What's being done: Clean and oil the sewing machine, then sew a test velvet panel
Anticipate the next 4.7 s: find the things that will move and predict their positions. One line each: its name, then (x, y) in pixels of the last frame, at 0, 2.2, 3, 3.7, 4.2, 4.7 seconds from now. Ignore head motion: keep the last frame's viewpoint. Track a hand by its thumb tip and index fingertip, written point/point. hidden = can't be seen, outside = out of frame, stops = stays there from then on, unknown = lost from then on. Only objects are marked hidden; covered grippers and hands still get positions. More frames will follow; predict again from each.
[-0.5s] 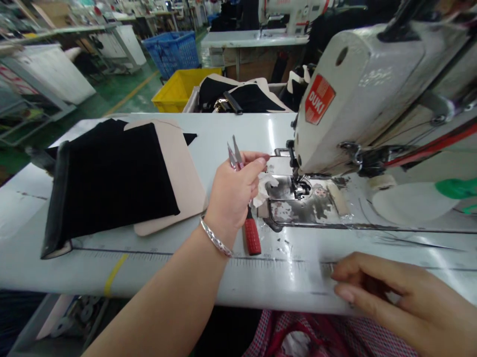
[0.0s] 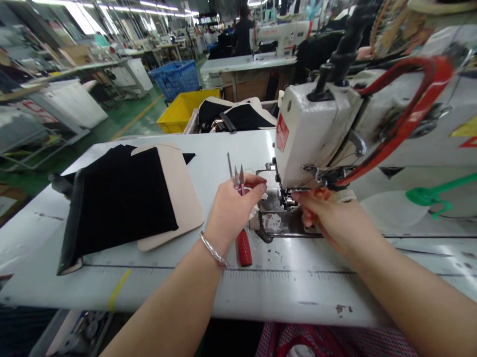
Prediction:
pink-handled thread snips: (239, 182) hidden (239, 167) (236, 165) (237, 163) (244, 169)
oil bottle with green spout: (394, 211) (394, 211) (394, 211) (394, 211) (394, 211) (384, 196)
right hand: (296, 196)/(307, 206) (356, 280)/(353, 277) (364, 284)/(357, 284) (361, 284)/(357, 285) unknown

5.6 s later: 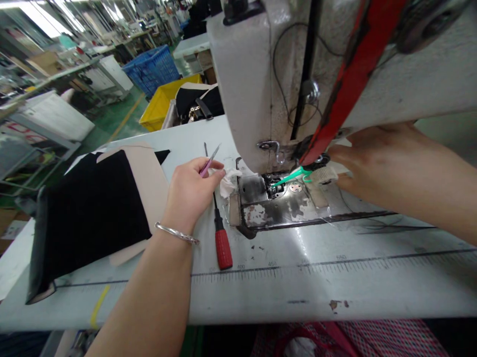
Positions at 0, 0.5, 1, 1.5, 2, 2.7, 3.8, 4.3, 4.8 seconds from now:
pink-handled thread snips: (209, 164) (203, 158) (209, 161) (212, 164) (204, 153) (237, 154) stops
oil bottle with green spout: (328, 169) (332, 166) (339, 161) (340, 167) (370, 195) (451, 271) hidden hidden hidden
crumpled white tissue: (230, 180) (230, 180) (230, 180) (235, 178) (222, 155) (246, 163) hidden hidden hidden
left hand: (224, 171)/(222, 170) (220, 165)/(216, 168) (225, 169)/(218, 164) (224, 172)/(215, 165) (220, 157)/(214, 163) (253, 164)/(251, 163) (248, 163)/(244, 168) stops

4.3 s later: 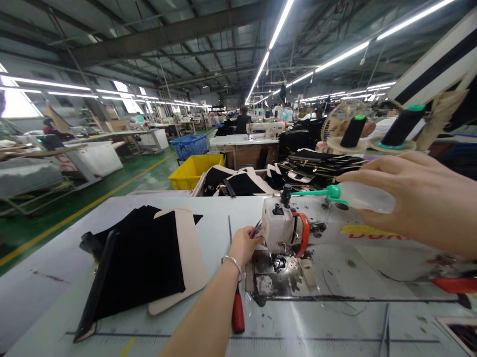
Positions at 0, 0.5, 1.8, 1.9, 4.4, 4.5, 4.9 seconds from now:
oil bottle with green spout: (363, 197) (363, 192) (369, 185) (355, 180) hidden hidden outside
right hand: (357, 209)/(341, 186) (356, 204)/(340, 184) (363, 201)/(339, 181) (357, 194)/(334, 176) outside outside outside

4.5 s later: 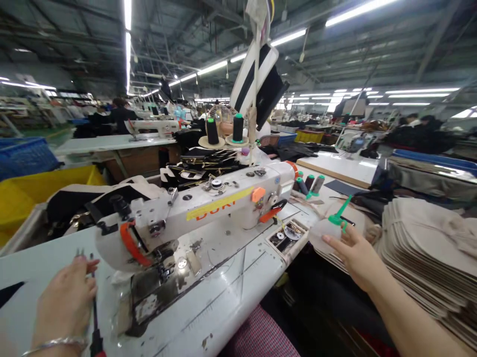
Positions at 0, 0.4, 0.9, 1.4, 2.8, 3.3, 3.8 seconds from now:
pink-handled thread snips: hidden hidden outside (202, 336) (265, 243) stops
oil bottle with green spout: (326, 234) (306, 209) (304, 210) stops
crumpled white tissue: hidden (120, 279) (120, 279) (120, 279) (125, 277) (98, 331) (142, 332)
right hand: (324, 235)/(326, 220) (304, 199)/(306, 196) (207, 350)/(198, 351) (202, 341)/(203, 355) (294, 231)/(299, 224) unknown

